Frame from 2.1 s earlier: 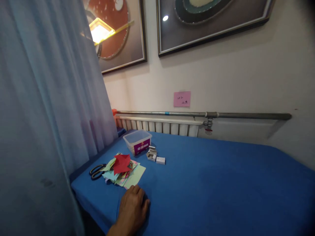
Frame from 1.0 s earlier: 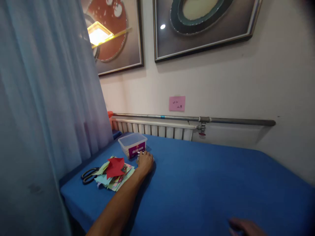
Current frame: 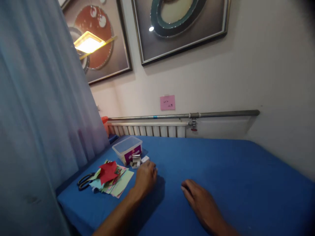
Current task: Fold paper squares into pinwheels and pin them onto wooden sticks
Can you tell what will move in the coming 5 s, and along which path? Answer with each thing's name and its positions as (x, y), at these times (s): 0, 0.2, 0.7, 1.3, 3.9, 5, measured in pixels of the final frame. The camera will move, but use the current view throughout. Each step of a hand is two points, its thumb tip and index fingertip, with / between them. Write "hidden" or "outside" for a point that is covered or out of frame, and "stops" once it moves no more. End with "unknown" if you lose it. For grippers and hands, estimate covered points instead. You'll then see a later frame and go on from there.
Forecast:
red paper pinwheel: (108, 172) (108, 172) (108, 172) (108, 172) (107, 171) (176, 174)
left hand: (153, 167)/(154, 167) (172, 179)/(171, 186) (153, 160)/(156, 174) (152, 160)/(156, 175) (100, 170)/(100, 171) (172, 167)/(169, 171)
right hand: (181, 186)/(180, 191) (187, 181)/(187, 186) (212, 170)/(213, 187) (216, 170)/(217, 187) (188, 202)/(185, 188) (181, 170)/(176, 170)

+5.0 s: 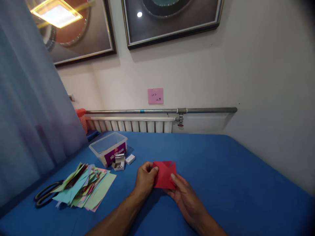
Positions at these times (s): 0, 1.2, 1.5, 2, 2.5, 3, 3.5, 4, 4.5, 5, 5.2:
red paper pinwheel: (165, 175) (168, 179) (170, 181) (170, 182) (171, 182) (168, 183) (162, 175) (164, 177) (166, 181) (168, 185) (168, 185)
left hand: (160, 167)/(157, 171) (166, 174)/(161, 173) (161, 173)/(162, 173) (163, 176)/(167, 180) (164, 176)/(166, 178) (167, 178)/(162, 179) (162, 171)/(155, 174) (163, 172)/(157, 175) (165, 176)/(159, 178) (166, 180)/(160, 181) (166, 180)/(160, 180)
right hand: (171, 171)/(165, 170) (167, 174)/(166, 174) (169, 174)/(166, 176) (170, 173)/(168, 178) (167, 176)/(167, 174) (164, 177)/(165, 176) (172, 171)/(166, 174) (166, 175)/(166, 175) (174, 168)/(166, 173) (169, 174)/(170, 174) (167, 177)/(170, 177)

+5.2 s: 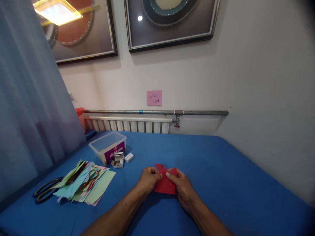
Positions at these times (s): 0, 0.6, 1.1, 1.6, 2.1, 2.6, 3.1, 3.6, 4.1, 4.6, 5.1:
red paper pinwheel: (165, 180) (166, 179) (166, 179) (165, 181) (165, 181) (160, 174) (162, 177) (163, 179) (164, 178) (159, 171) (159, 168)
left hand: (164, 175)/(158, 176) (164, 175)/(159, 177) (165, 172)/(159, 176) (167, 176)/(160, 176) (165, 176)/(158, 176) (160, 171)/(155, 172) (163, 172)/(157, 174) (164, 174)/(158, 174) (166, 175)/(159, 175) (158, 167)/(154, 168) (161, 168)/(158, 171)
right hand: (165, 172)/(168, 172) (165, 172)/(168, 171) (165, 175)/(168, 171) (165, 176)/(167, 171) (162, 174)/(166, 172) (164, 172)/(164, 171) (163, 173)/(161, 173) (162, 173)/(161, 173) (162, 173)/(162, 173) (163, 179)/(163, 164) (164, 173)/(161, 177)

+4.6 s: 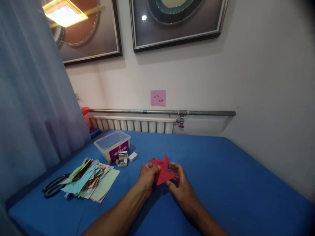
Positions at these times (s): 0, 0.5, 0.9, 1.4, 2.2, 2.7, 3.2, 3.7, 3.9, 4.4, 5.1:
red paper pinwheel: (163, 171) (163, 168) (165, 170) (166, 172) (168, 173) (170, 175) (170, 174) (171, 173) (174, 172) stops
left hand: (163, 167)/(158, 168) (166, 168)/(162, 171) (167, 172)/(166, 172) (168, 174)/(168, 172) (169, 175)/(165, 175) (171, 176)/(165, 176) (170, 174)/(163, 175) (166, 171)/(164, 171) (132, 156)/(133, 158) (126, 159)/(125, 160) (124, 165)/(125, 165)
right hand: (168, 179)/(167, 164) (168, 173)/(166, 177) (166, 173)/(171, 181) (167, 175)/(172, 167) (168, 172)/(168, 171) (168, 173)/(167, 174) (167, 174)/(166, 174) (170, 171)/(170, 173) (173, 170)/(172, 171) stops

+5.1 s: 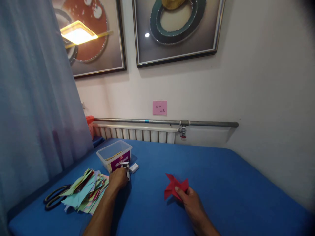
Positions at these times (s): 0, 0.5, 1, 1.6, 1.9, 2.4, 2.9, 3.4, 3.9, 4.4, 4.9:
left hand: (124, 177)/(125, 177) (130, 169)/(131, 173) (153, 191)/(152, 195) (166, 192)/(169, 195) (164, 192)/(167, 195) (165, 193)/(166, 196) (165, 192)/(165, 194) stops
right hand: (174, 185)/(174, 187) (173, 185)/(173, 187) (174, 184)/(175, 186) (170, 187)/(169, 185) (169, 187)/(168, 187) (168, 189)/(167, 188) (167, 188)/(166, 186) (167, 188)/(166, 187) (166, 189)/(166, 188) (166, 189)/(166, 188) (166, 190)/(167, 191)

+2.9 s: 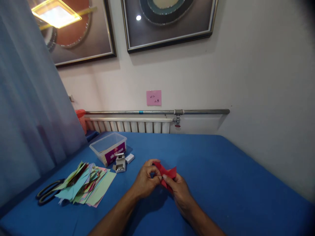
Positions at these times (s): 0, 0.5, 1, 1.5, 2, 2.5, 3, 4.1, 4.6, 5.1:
left hand: (160, 177)/(160, 179) (160, 176)/(159, 179) (161, 176)/(159, 179) (161, 175)/(158, 179) (161, 176)/(158, 180) (159, 170)/(158, 174) (163, 177)/(158, 177) (164, 178)/(162, 178) (166, 177)/(161, 179) (153, 166)/(153, 168)

